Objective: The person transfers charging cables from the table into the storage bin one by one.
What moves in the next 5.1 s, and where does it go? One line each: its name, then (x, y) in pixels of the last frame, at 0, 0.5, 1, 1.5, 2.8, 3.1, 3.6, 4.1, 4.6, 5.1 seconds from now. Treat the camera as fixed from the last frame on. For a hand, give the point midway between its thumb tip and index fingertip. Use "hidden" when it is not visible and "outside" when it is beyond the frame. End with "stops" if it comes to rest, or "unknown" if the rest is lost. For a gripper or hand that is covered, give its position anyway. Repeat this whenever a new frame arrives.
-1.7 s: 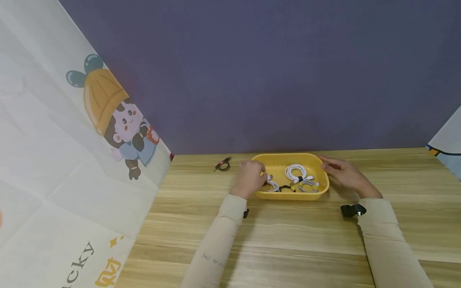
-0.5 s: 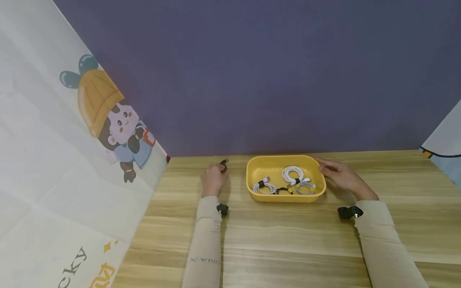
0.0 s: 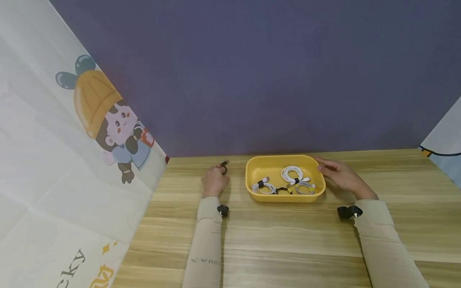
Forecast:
coiled black cable with red tie: (222, 167) (227, 172) (228, 173) (227, 172) (227, 162) (228, 161) (230, 160) (231, 158) (235, 157) (236, 156)
left hand: (229, 174) (228, 181) (229, 183) (226, 182) (230, 170) (231, 169) (232, 167) (234, 166) (237, 165) (238, 164)

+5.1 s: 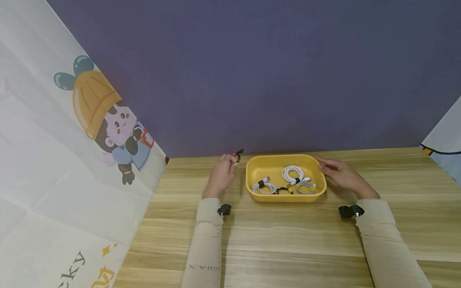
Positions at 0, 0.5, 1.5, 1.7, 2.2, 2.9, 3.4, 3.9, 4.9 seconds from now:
coiled black cable with red tie: (236, 156) (241, 156) (249, 158) (250, 159) (254, 159) (256, 161) (259, 162) (263, 165) (265, 169)
left hand: (239, 164) (243, 164) (250, 167) (251, 167) (254, 168) (257, 169) (259, 170) (263, 173) (265, 174)

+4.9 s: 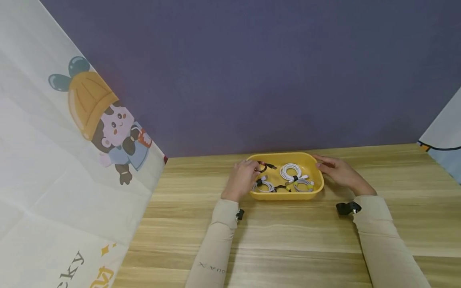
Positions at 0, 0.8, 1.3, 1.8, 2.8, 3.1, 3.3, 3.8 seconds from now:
left hand: (263, 173) (263, 174) (263, 174) (260, 176) (257, 178) (261, 171) (256, 163) (246, 164)

